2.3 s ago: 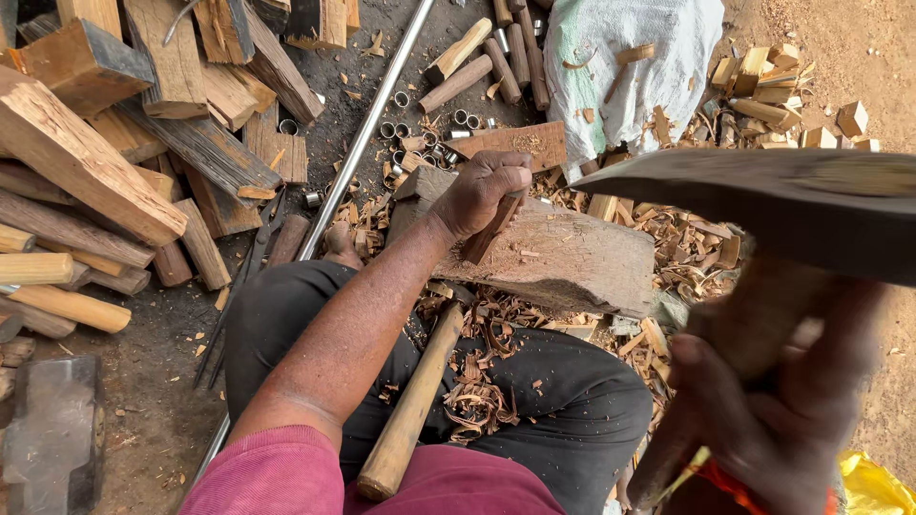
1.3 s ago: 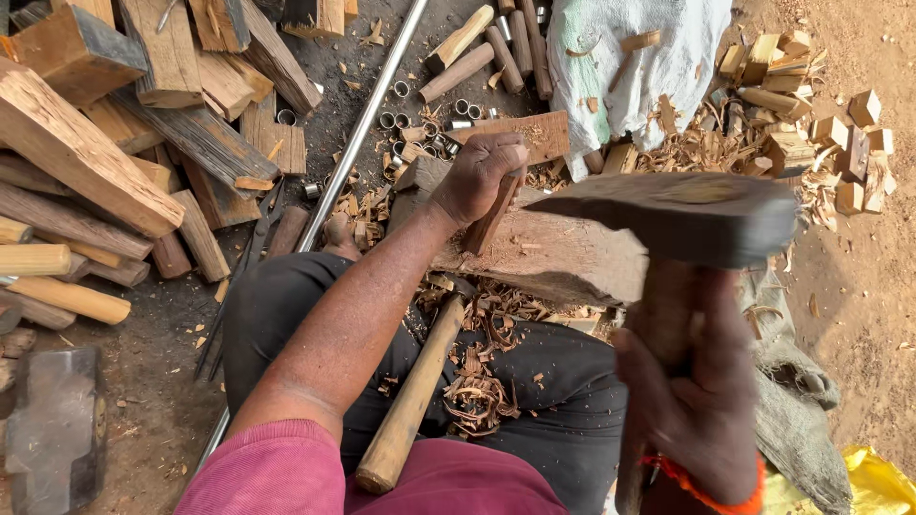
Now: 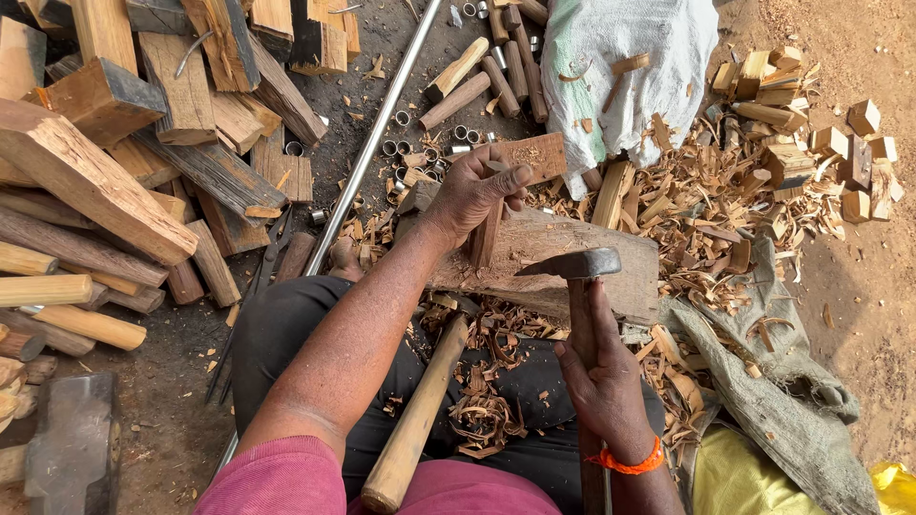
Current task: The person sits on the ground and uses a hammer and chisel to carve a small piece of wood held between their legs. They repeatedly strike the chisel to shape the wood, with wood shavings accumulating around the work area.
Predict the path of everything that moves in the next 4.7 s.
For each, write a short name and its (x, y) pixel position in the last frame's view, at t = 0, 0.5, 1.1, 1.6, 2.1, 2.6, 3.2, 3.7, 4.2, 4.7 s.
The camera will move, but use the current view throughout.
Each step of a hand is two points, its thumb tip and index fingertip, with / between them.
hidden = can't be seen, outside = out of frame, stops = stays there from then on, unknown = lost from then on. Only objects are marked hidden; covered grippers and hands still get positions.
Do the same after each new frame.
steel adze with wooden handle: (581, 292) (575, 279) (585, 269) (651, 274) (618, 276) (623, 287) (586, 290) (556, 270) (536, 272) (536, 279)
left hand: (522, 171)/(507, 179) (515, 191)/(510, 202) (507, 190)/(502, 199) (505, 197)/(500, 206) (505, 195)/(502, 205) (505, 187)/(502, 207) (504, 180)/(501, 201) (510, 189)/(509, 204) stops
right hand: (563, 350)/(601, 286) (568, 351)/(596, 268) (567, 348)/(598, 258) (611, 358)/(683, 256) (585, 356)/(632, 263) (598, 370)/(650, 273) (561, 354)/(590, 261) (553, 339)/(575, 257) (537, 335)/(553, 247) (536, 341)/(551, 257)

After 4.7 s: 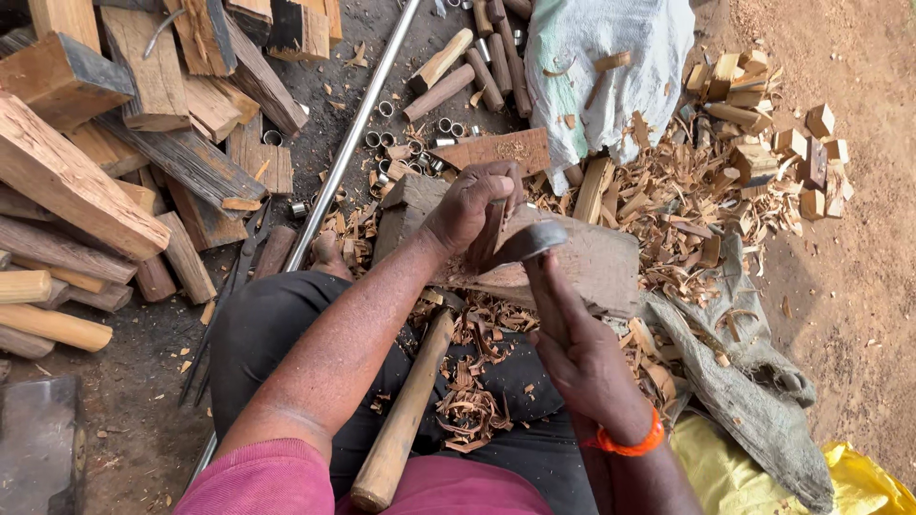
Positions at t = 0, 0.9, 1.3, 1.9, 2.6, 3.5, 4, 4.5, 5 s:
steel adze with wooden handle: (538, 272) (614, 284) (635, 300) (669, 324) (654, 307) (607, 259) (607, 232) (603, 236) (601, 239)
short reddish-brown wood piece: (490, 232) (503, 229) (502, 275) (444, 442) (494, 419) (522, 209) (517, 209) stops
left hand: (509, 181)/(508, 202) (518, 232)/(498, 212) (497, 299)/(483, 259) (409, 496)/(474, 429) (511, 484)/(496, 377) (540, 164)/(538, 167) (536, 156)/(537, 172) stops
right hand: (538, 334)/(554, 250) (597, 345)/(636, 281) (607, 363)/(655, 301) (629, 377)/(696, 320) (616, 369)/(676, 316) (596, 336)/(627, 261) (596, 320)/(645, 234) (600, 315)/(653, 226) (583, 324)/(625, 242)

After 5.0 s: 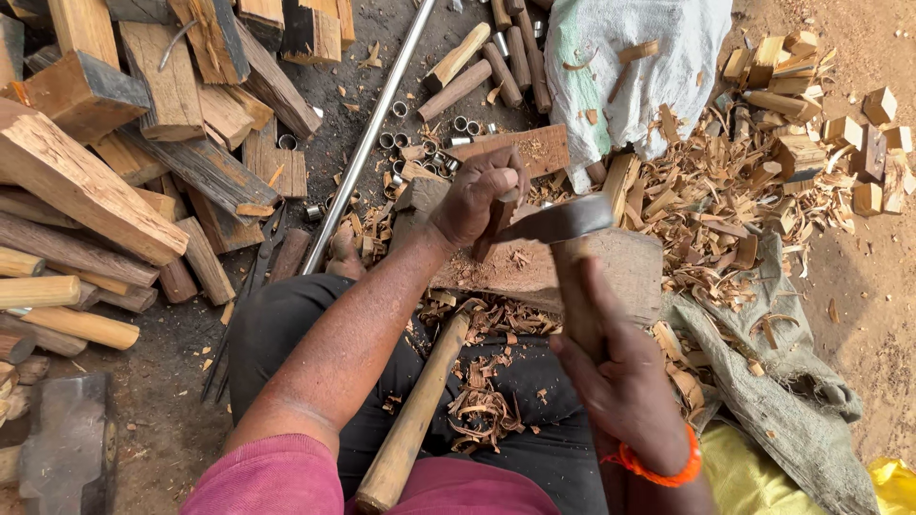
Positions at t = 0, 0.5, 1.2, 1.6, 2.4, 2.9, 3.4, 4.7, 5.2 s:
steel adze with wooden handle: (572, 257) (618, 253) (619, 279) (649, 283) (571, 269) (539, 270) (575, 245) (609, 258) (545, 262)
left hand: (509, 172)/(514, 186) (506, 171)/(509, 185) (502, 176)/(506, 189) (502, 177)/(506, 189) (494, 172)/(499, 187) (493, 155)/(503, 184) (499, 178)/(504, 196) stops
right hand: (557, 341)/(594, 261) (590, 352)/(643, 264) (578, 358)/(644, 275) (599, 366)/(679, 287) (552, 354)/(589, 273) (541, 350)/(565, 272) (556, 335)/(606, 242) (569, 341)/(636, 244) (565, 348)/(624, 265)

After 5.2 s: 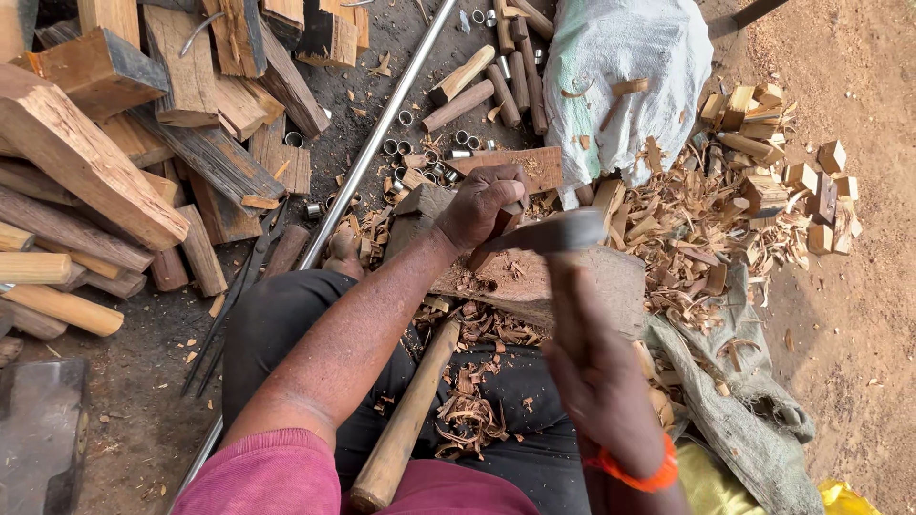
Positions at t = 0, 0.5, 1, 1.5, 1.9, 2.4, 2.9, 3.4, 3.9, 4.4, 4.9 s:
steel adze with wooden handle: (565, 269) (542, 276) (541, 282) (619, 285) (584, 266) (572, 276) (539, 282) (562, 262) stops
left hand: (513, 188)/(516, 207) (499, 188)/(502, 203) (494, 184)/(500, 205) (510, 176)/(518, 198) (510, 174)/(518, 198) (504, 173)/(514, 193) (500, 167)/(514, 191) (503, 177)/(502, 202) stops
right hand: (578, 353)/(646, 275) (549, 356)/(565, 291) (534, 363)/(565, 293) (588, 365)/(648, 278) (563, 349)/(606, 265) (547, 360)/(581, 280) (533, 355)/(559, 279) (552, 339)/(596, 251) (544, 334)/(591, 245) (539, 330)/(588, 241) (548, 335)/(596, 250)

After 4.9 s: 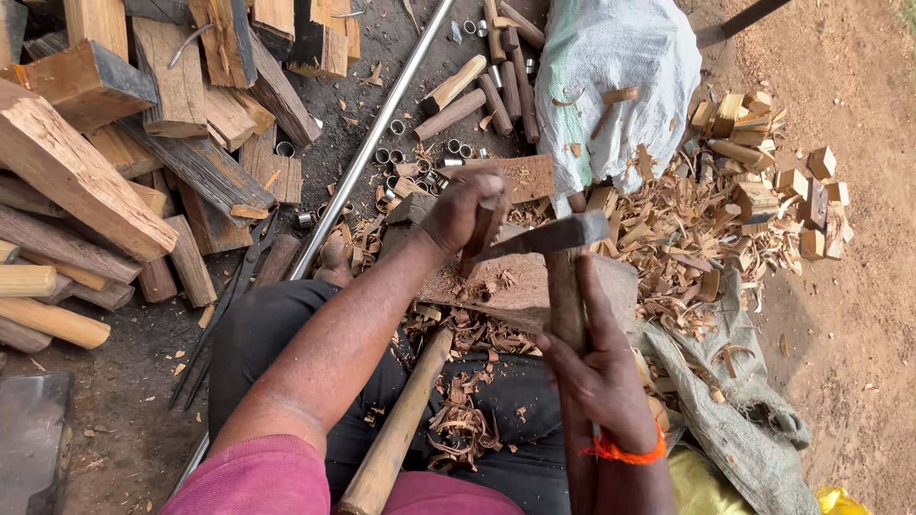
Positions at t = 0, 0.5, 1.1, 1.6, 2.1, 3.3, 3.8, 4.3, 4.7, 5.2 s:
steel adze with wooden handle: (563, 267) (588, 260) (678, 286) (692, 300) (680, 297) (544, 288) (524, 307) (570, 274) (580, 257) (531, 270)
left hand: (501, 182)/(504, 208) (505, 183)/(506, 210) (501, 185)/(508, 211) (502, 189)/(510, 214) (501, 185)/(506, 211) (501, 169)/(509, 201) (520, 199)/(517, 217) (505, 178)/(507, 204) stops
right hand: (549, 341)/(595, 254) (563, 337)/(619, 253) (604, 358)/(686, 278) (625, 371)/(736, 282) (620, 373)/(714, 289) (531, 354)/(562, 280) (512, 365)/(543, 297) (553, 349)/(595, 269) (554, 328)/(607, 244) (529, 338)/(546, 258)

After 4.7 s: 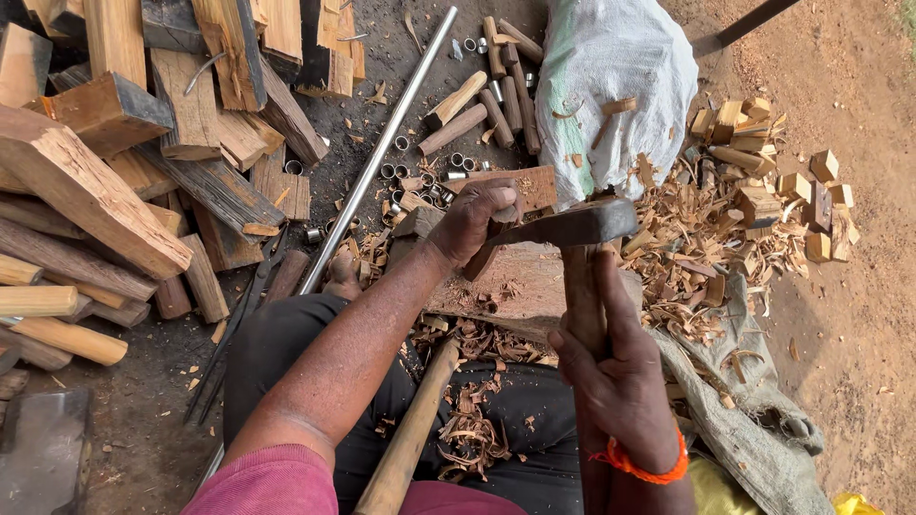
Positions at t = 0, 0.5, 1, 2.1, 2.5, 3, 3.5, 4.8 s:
steel adze with wooden handle: (580, 265) (532, 280) (568, 270) (619, 271) (573, 268) (539, 286) (563, 265) (699, 289)
left hand: (506, 193)/(507, 218) (504, 189)/(504, 213) (501, 192)/(503, 217) (502, 184)/(508, 205) (493, 184)/(501, 208) (490, 167)/(503, 203) (495, 193)/(490, 217) (497, 198)/(498, 218)
right hand: (558, 335)/(606, 251) (534, 347)/(546, 267) (551, 332)/(595, 246) (584, 348)/(645, 256) (553, 340)/(592, 254) (543, 355)/(560, 282) (554, 335)/(599, 239) (609, 354)/(715, 253)

